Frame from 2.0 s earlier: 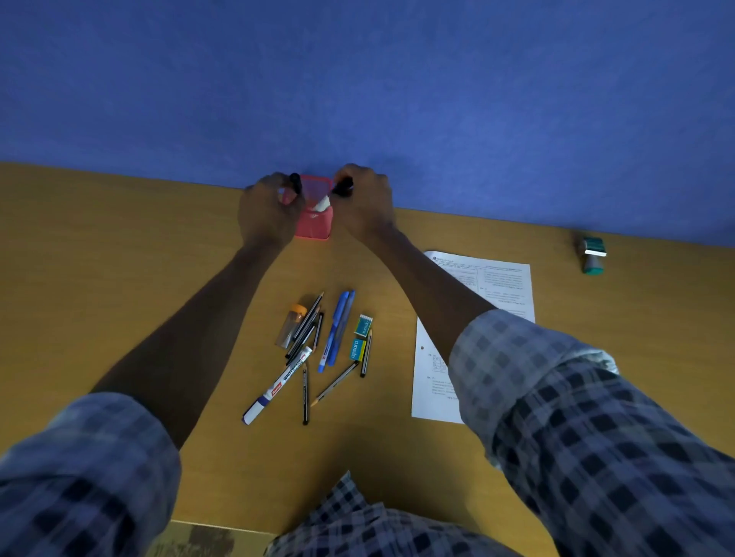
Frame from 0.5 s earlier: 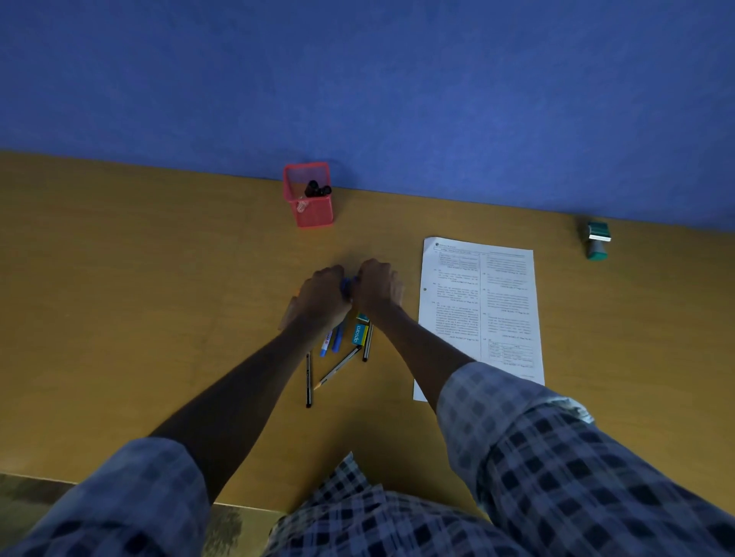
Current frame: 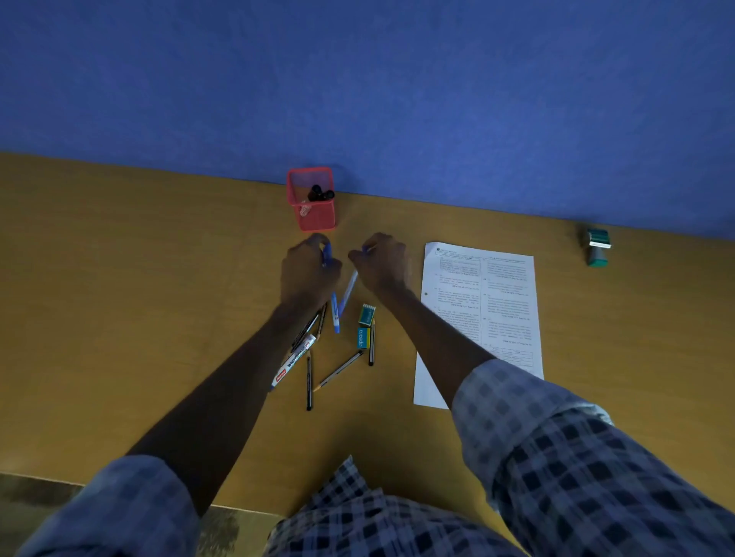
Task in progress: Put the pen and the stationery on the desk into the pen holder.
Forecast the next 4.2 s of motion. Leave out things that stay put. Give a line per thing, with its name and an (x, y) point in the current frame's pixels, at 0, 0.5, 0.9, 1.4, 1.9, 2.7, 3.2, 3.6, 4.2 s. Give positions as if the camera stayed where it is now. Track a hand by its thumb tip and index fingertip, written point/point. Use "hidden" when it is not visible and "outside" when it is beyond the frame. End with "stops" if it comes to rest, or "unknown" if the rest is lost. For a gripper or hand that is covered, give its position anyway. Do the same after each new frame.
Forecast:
blue pen: (333, 293) (281, 179) (291, 183) (290, 197) stops
blue pen with pale barrel: (350, 286) (345, 167) (348, 173) hidden hidden hidden hidden hidden hidden
clear tube with orange cap: (296, 312) (296, 312) (296, 312) (296, 312) (291, 293) (284, 263) (259, 205) (279, 159) (291, 171)
short black striped pencil: (322, 319) (322, 319) (322, 319) (322, 319) (322, 319) (331, 323) (324, 261) (332, 175) (332, 158)
left hand: (330, 263)/(330, 249) (268, 153)/(252, 134) (284, 166)/(277, 160) (296, 200)/(276, 188) (315, 289)/(303, 283) (295, 264)/(289, 253) (267, 201)/(259, 193) (283, 153)/(274, 151) (299, 173)/(289, 165)
right hand: (354, 254)/(359, 253) (366, 162)/(365, 161) (350, 165)/(349, 165) (352, 209)/(353, 203) (330, 292)/(329, 291) (327, 302)/(328, 298) (326, 247)/(332, 247) (344, 171)/(347, 169) (344, 151)/(348, 152)

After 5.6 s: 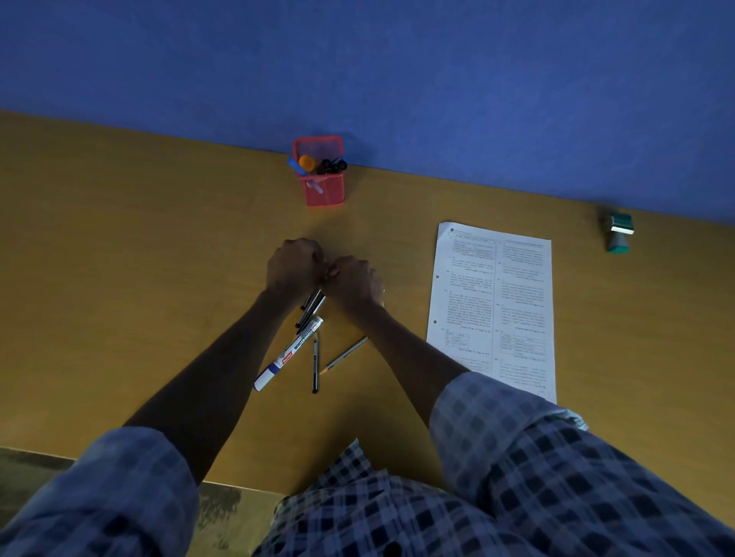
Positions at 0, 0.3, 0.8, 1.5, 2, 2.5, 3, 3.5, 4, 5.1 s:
short black striped pencil: (310, 296) (298, 297) (299, 292) (282, 121) hidden hidden hidden hidden hidden hidden
short black striped pencil: (312, 306) (305, 306) (328, 310) (335, 134) hidden hidden hidden hidden hidden hidden
black pen with orange tip: (311, 315) (311, 315) (311, 315) (311, 315) (311, 315) (311, 315) (338, 331) (355, 341) (349, 306) (319, 128)
blue-green eraser: (377, 297) (377, 297) (377, 297) (377, 297) (377, 297) (377, 297) (377, 297) (377, 296) (374, 260) hidden
left hand: (328, 265)/(326, 263) (320, 263)/(317, 261) (305, 256)/(304, 254) (261, 103)/(262, 100) (313, 133)/(310, 129) (305, 202)/(301, 199) (355, 319)/(351, 307) (343, 330)/(339, 323) (336, 290)/(337, 286) (326, 145)/(321, 144)
right hand: (326, 274)/(327, 276) (324, 270)/(329, 273) (314, 265)/(325, 267) (352, 138)/(356, 134) (351, 144)/(356, 127) (370, 226)/(370, 222) (366, 293)/(380, 285) (364, 294)/(387, 284) (364, 263)/(381, 246) (332, 144)/(344, 128)

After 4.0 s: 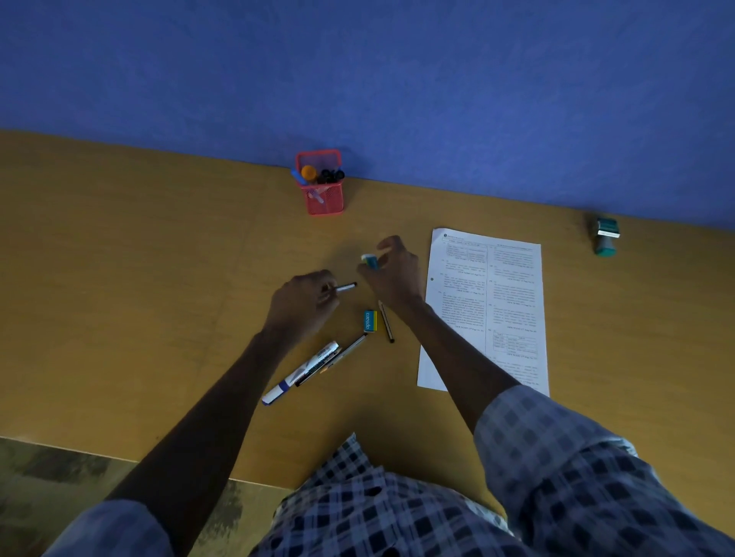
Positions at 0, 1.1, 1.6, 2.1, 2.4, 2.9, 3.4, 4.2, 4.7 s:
black pen with orange tip: (341, 288) (312, 130) hidden hidden hidden hidden hidden hidden hidden
blue and yellow eraser: (370, 320) (370, 320) (370, 320) (370, 320) (370, 321) (348, 277) (300, 144) hidden hidden
short black striped pencil: (386, 322) (386, 322) (386, 322) (386, 322) (387, 324) (382, 287) (351, 156) hidden hidden
left hand: (334, 290)/(335, 287) (325, 157)/(321, 157) (322, 187)/(320, 180) (373, 321)/(373, 298) (376, 334)/(374, 311) (358, 285)/(349, 266) (313, 159)/(298, 139) (309, 158)/(300, 159) (306, 201)/(300, 205)
right hand: (361, 265)/(377, 249) (330, 156)/(342, 142) (373, 216)/(375, 214) (379, 287)/(383, 286) (379, 299)/(382, 299) (374, 265)/(379, 263) (365, 155)/(365, 151) (350, 152)/(355, 145) (358, 247)/(359, 242)

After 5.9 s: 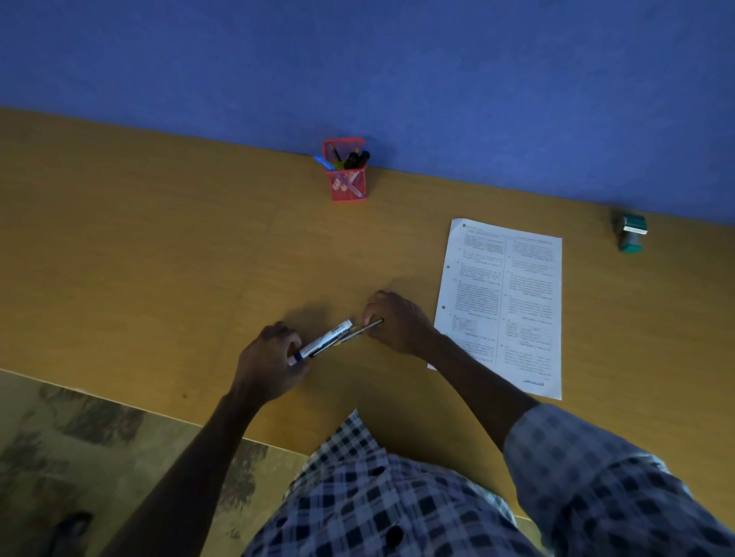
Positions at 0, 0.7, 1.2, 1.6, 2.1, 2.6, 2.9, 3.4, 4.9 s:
white marker with blue cap: (317, 343) (296, 271) (301, 119) (328, 121) (333, 142) (331, 149) stops
black pen with orange tip: (359, 331) (370, 261) (387, 173) (371, 129) (350, 143) hidden hidden hidden hidden
short black striped pencil: (330, 346) (330, 346) (330, 346) (330, 346) (330, 346) (330, 346) (330, 346) (330, 346) (354, 135)
left hand: (305, 363)/(298, 351) (290, 270)/(291, 267) (299, 108)/(292, 119) (327, 115)/(320, 124) (339, 139)/(328, 139) (325, 176)/(307, 158) (324, 243)/(315, 223) (330, 293)/(327, 271) (331, 245)/(326, 226)
right hand: (366, 327)/(365, 328) (374, 258)/(368, 253) (399, 176)/(385, 167) (377, 126)/(373, 129) (352, 130)/(356, 123) (371, 182)/(374, 173) (357, 249)/(355, 238) (354, 322)/(347, 314) (368, 122)/(363, 124)

